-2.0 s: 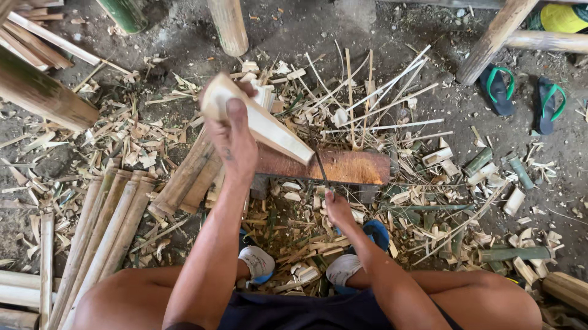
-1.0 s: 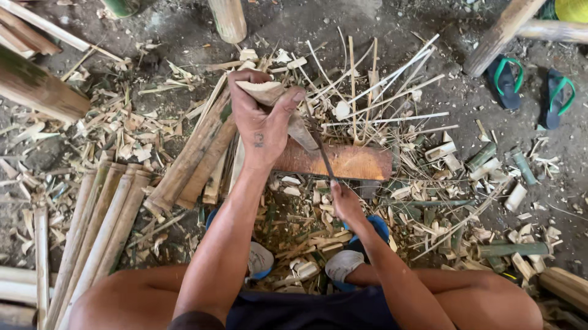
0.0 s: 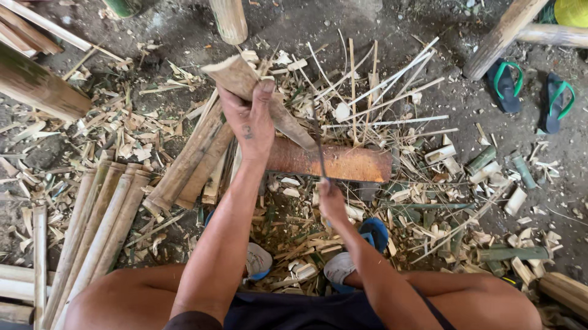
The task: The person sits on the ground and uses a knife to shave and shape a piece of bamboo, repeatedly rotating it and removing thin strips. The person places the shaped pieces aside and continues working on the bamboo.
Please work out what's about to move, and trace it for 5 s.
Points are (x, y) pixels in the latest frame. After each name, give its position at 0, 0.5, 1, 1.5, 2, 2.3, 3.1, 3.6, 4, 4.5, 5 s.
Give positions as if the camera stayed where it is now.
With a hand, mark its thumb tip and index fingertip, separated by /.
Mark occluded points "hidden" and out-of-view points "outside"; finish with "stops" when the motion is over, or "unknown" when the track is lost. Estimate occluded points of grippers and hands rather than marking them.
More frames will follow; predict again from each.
long knife with blue handle: (322, 160) (326, 164) (326, 165) (322, 160) (319, 165) (290, 144) (310, 143) (289, 128) (313, 160) (237, 171) (177, 197)
tan split bamboo slat: (268, 105) (264, 91) (305, 82) (282, 119) (269, 129) (261, 123) (274, 105) (254, 107) (233, 108) (177, 116) (64, 275)
left hand: (271, 84)/(248, 70) (288, 126)/(280, 110) (304, 99)/(294, 78) (286, 100)/(287, 93) (257, 99)/(269, 99) (242, 92)/(248, 89) (291, 97)/(257, 79) (277, 106)/(238, 94) (277, 121)/(242, 108) (176, 166)/(155, 137) (115, 221)/(79, 205)
right hand: (322, 179)/(318, 192) (332, 191)/(329, 205) (333, 192)/(330, 207) (332, 188)/(324, 199) (325, 183)/(320, 191) (305, 186)/(301, 195) (319, 182)/(313, 199) (307, 183)/(304, 193) (320, 182)/(316, 197) (251, 190)/(249, 205) (200, 215)/(206, 229)

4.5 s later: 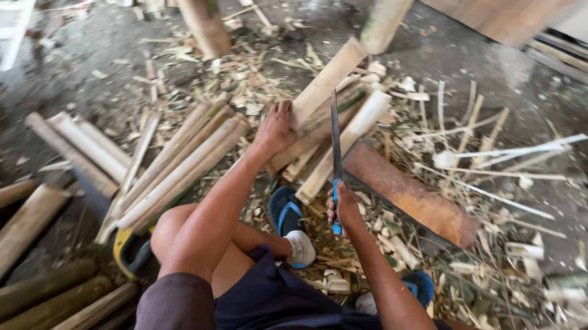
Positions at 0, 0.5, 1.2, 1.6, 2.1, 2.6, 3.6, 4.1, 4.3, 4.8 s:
long knife with blue handle: (336, 160) (275, 159) (300, 139) (353, 134) (446, 173) outside outside (581, 147) outside (459, 159)
tan split bamboo slat: (317, 92) (174, 177) (200, 170) stops
bamboo slat with green patch: (317, 128) (317, 128) (310, 119) (323, 62) (407, 101) (494, 184) (522, 204) (532, 209) (533, 196) (496, 180)
left hand: (291, 132)/(288, 101) (221, 154)/(203, 129) (284, 145)/(274, 148) (322, 145)/(312, 126) (418, 147)/(411, 107) (484, 208)/(502, 149) (499, 220)/(528, 168) (506, 195)/(524, 129) outside (473, 100)/(456, 105)
right hand: (341, 183)/(331, 195) (286, 182)/(283, 197) (312, 175)/(307, 186) (350, 188)/(341, 194) (419, 223)/(412, 225) (538, 273)/(559, 242) (553, 269)/outside (553, 251)/(573, 246) (582, 257)/outside (462, 223)/(473, 224)

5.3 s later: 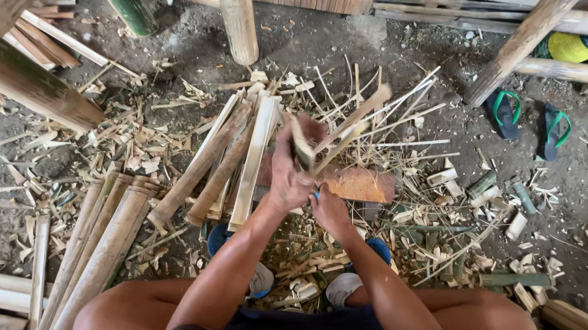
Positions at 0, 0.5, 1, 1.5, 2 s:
bamboo slat with green patch: (301, 151) (317, 141) (303, 125) (312, 128) (315, 128)
left hand: (311, 158)/(304, 122) (331, 129)/(318, 105) (318, 116)/(313, 97) (323, 120)/(314, 100) (326, 121)/(312, 96)

